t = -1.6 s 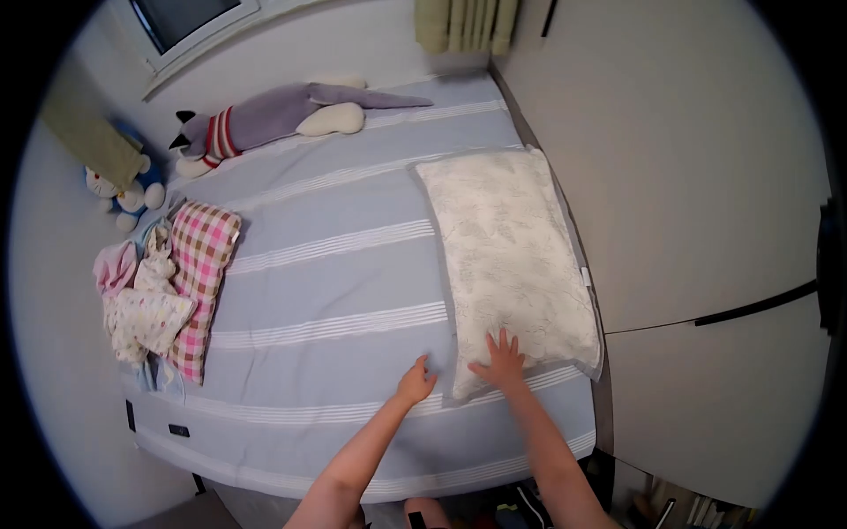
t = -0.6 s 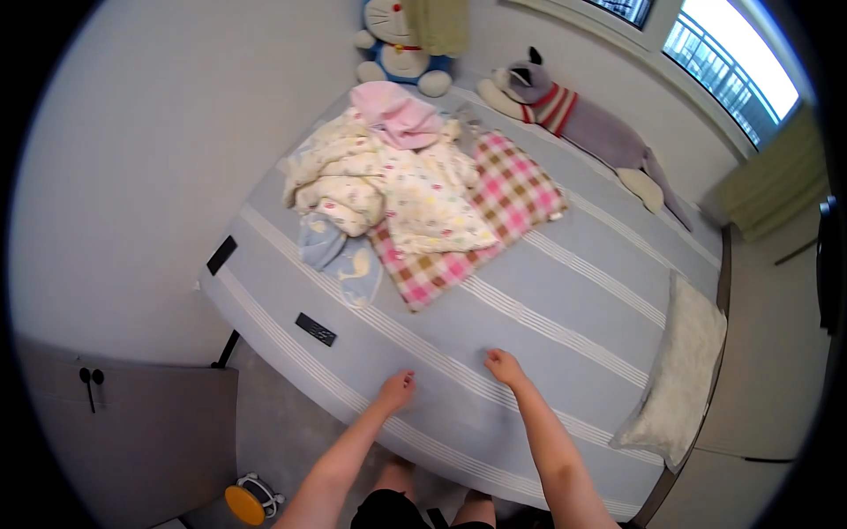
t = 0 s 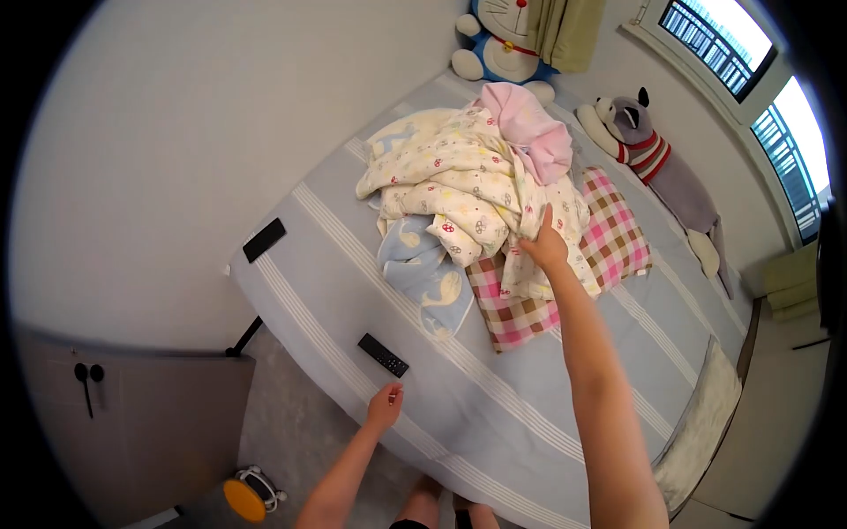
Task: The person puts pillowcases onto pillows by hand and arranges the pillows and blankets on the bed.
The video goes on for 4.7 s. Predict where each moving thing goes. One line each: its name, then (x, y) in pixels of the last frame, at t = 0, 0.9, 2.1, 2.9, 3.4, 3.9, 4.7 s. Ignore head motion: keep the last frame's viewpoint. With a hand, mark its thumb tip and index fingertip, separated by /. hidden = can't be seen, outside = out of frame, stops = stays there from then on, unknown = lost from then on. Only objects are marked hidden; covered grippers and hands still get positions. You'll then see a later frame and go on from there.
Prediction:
cream mushroom-print blanket: (470, 185) (461, 196) (462, 194) (461, 195) (397, 252) (355, 212) (299, 160)
pink cloth: (529, 128) (529, 128) (529, 128) (529, 128) (529, 128) (493, 153) (313, 268)
blue and cream animal-print blanket: (423, 268) (421, 269) (419, 263) (419, 263) (419, 263) (419, 263) (444, 171)
left hand: (402, 393)/(401, 386) (400, 282)/(398, 264) (394, 299)/(395, 294) (290, 378)/(286, 366) (350, 287)/(349, 282) (294, 180)/(273, 170) (350, 277)/(350, 247)
right hand: (520, 243)/(550, 207) (507, 207)/(526, 200) (485, 210)/(507, 200) (497, 207)/(518, 212) (361, 315)/(362, 287) (498, 185)/(528, 180) (473, 191)/(507, 185)

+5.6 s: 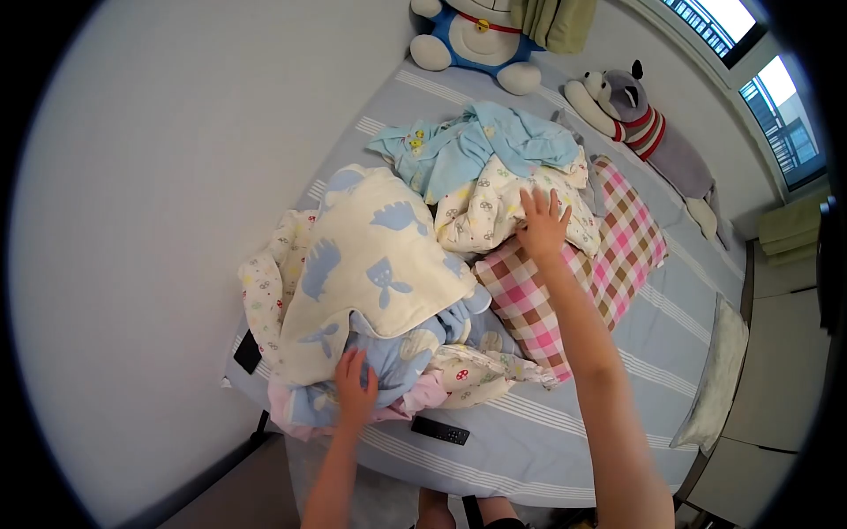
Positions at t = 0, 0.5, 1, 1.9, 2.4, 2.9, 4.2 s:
pink and brown checked pillow: (582, 278) (582, 278) (582, 278) (577, 280) (616, 326) outside outside
gray pillowcase: (580, 152) (580, 152) (580, 152) (595, 194) (669, 499) hidden outside
blue and cream animal-print blanket: (371, 284) (325, 400) stops
cream patterned blanket with light blue fabric: (496, 185) (420, 248) (432, 231) (442, 222) (390, 268) stops
left hand: (373, 373)/(361, 351) (410, 361)/(394, 325) (401, 307)/(382, 270) (396, 293)/(378, 259) (483, 410)/(467, 389) outside outside/(445, 524)
right hand: (525, 224)/(528, 189) (358, 401)/(343, 387) (540, 229)/(542, 211) (585, 267)/(588, 262) (563, 381)/(573, 383) outside outside

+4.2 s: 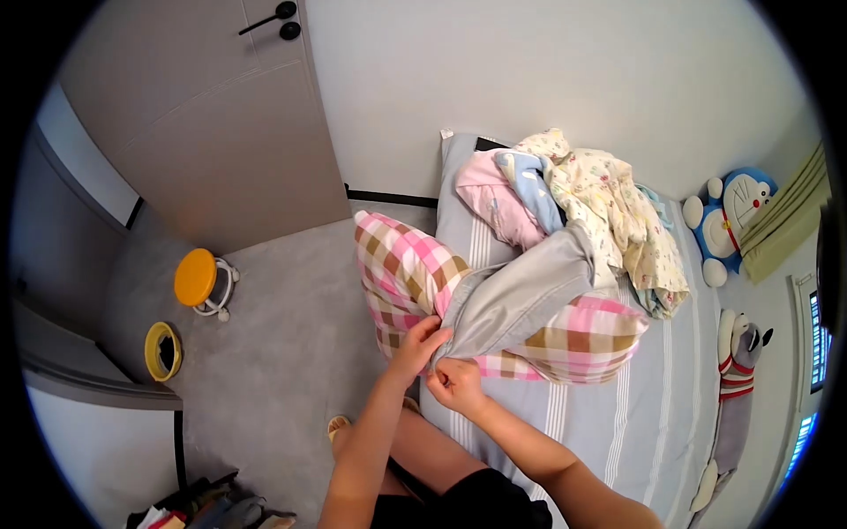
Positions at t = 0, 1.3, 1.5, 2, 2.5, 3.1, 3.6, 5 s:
pink and brown checked pillow: (483, 317) outside stops
gray pillowcase: (513, 298) (476, 473) outside (389, 448) (359, 475) outside (341, 489) (355, 497)
left hand: (446, 332)/(450, 326) (363, 433)/(366, 419) (198, 525)/(197, 496) (334, 521)/(331, 518) (397, 469)/(379, 447) (219, 508)/(206, 502) (378, 494)/(329, 474) (415, 525)/(416, 517)
right hand: (429, 373)/(444, 379) (548, 372)/(549, 349) (588, 367)/(576, 348) (500, 392)/(503, 382) (432, 510)/(421, 508) (389, 524)/(368, 524) (372, 489)/(365, 475) (367, 439)/(365, 410)

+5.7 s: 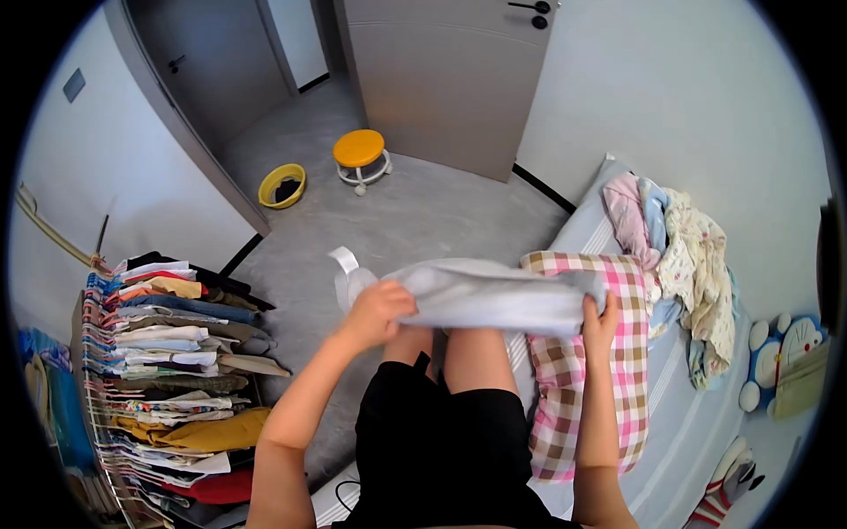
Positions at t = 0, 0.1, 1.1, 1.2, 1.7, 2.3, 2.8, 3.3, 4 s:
pink and brown checked pillow: (582, 364) (582, 364) (614, 341) (623, 331) (556, 351) (555, 353) (534, 349) (511, 362) (538, 346)
gray pillowcase: (476, 294) (468, 316) (477, 345) (476, 348) (438, 348) (434, 335) (419, 322) (486, 270) (452, 255)
left hand: (392, 318)/(408, 312) (396, 342)/(414, 337) (471, 331)/(472, 329) (478, 333)/(480, 329) (485, 326)/(487, 317) (517, 321)/(508, 311) (464, 268)/(462, 271) (477, 269)/(480, 263) (417, 279)/(422, 279)
right hand: (585, 299)/(589, 296) (577, 327)/(580, 324) (622, 304)/(625, 293) (638, 308)/(638, 295) (594, 293)/(593, 292) (523, 343)/(548, 310) (542, 361)/(546, 341) (506, 357)/(501, 336) (507, 280)/(515, 277)

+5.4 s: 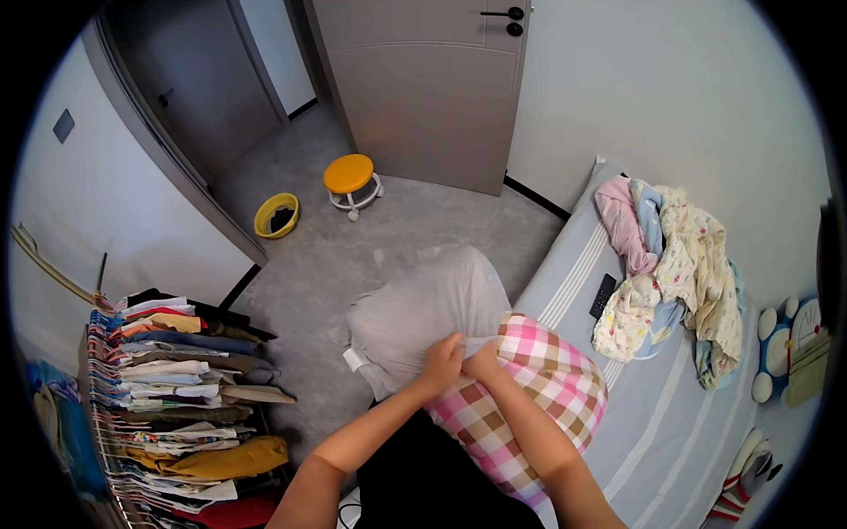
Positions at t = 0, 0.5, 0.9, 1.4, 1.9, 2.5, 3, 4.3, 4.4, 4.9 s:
pink and brown checked pillow: (519, 403) (504, 404) (502, 395) (502, 398) (495, 408) (492, 408) (494, 410) (501, 390) (495, 386) (497, 378)
gray pillowcase: (423, 315) (416, 308) (412, 310) (419, 308) (425, 313) (433, 303) (427, 311) (413, 296) (409, 289) (403, 287)
left hand: (460, 346)/(461, 337) (479, 325)/(467, 297) (459, 308)/(464, 298) (472, 308)/(467, 287) (481, 317)/(487, 306) (481, 340)/(485, 310) (464, 320)/(475, 298) (430, 334)/(430, 321) (405, 322)/(405, 311) (473, 366)/(452, 353)
right hand: (449, 353)/(456, 344) (484, 352)/(479, 342) (484, 306)/(487, 293) (491, 296)/(486, 296) (484, 348)/(488, 339) (508, 313)/(506, 302) (500, 343)/(504, 331) (441, 322)/(451, 298) (451, 299)/(459, 291) (445, 268)/(442, 263)

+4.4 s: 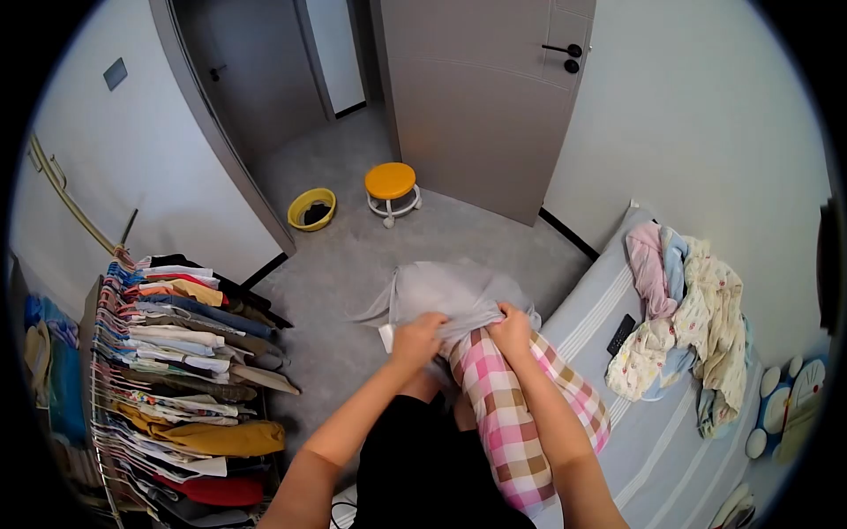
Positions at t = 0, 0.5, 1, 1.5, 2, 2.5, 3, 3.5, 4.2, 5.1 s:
pink and brown checked pillow: (516, 403) (518, 396) (505, 405) (483, 399) (484, 413) (465, 403) (435, 418) (437, 415) (440, 417) (484, 407)
gray pillowcase: (450, 299) (443, 297) (440, 315) (441, 297) (453, 290) (442, 303) (455, 305) (473, 316) (474, 317) (502, 290)
left hand: (442, 330)/(444, 319) (500, 381)/(481, 366) (453, 350)/(455, 331) (479, 289)/(481, 280) (506, 344)/(514, 337) (452, 302)/(447, 289) (475, 376)/(485, 362) (479, 355)/(488, 343) (445, 340)/(454, 329) (472, 371)/(475, 360)
right hand: (486, 315)/(495, 309) (483, 285)/(480, 280) (530, 335)/(528, 336) (458, 335)/(463, 333) (515, 311)/(524, 293) (485, 344)/(483, 335) (510, 354)/(518, 344) (502, 371)/(501, 366) (507, 383)/(509, 371) (556, 344)/(562, 332)

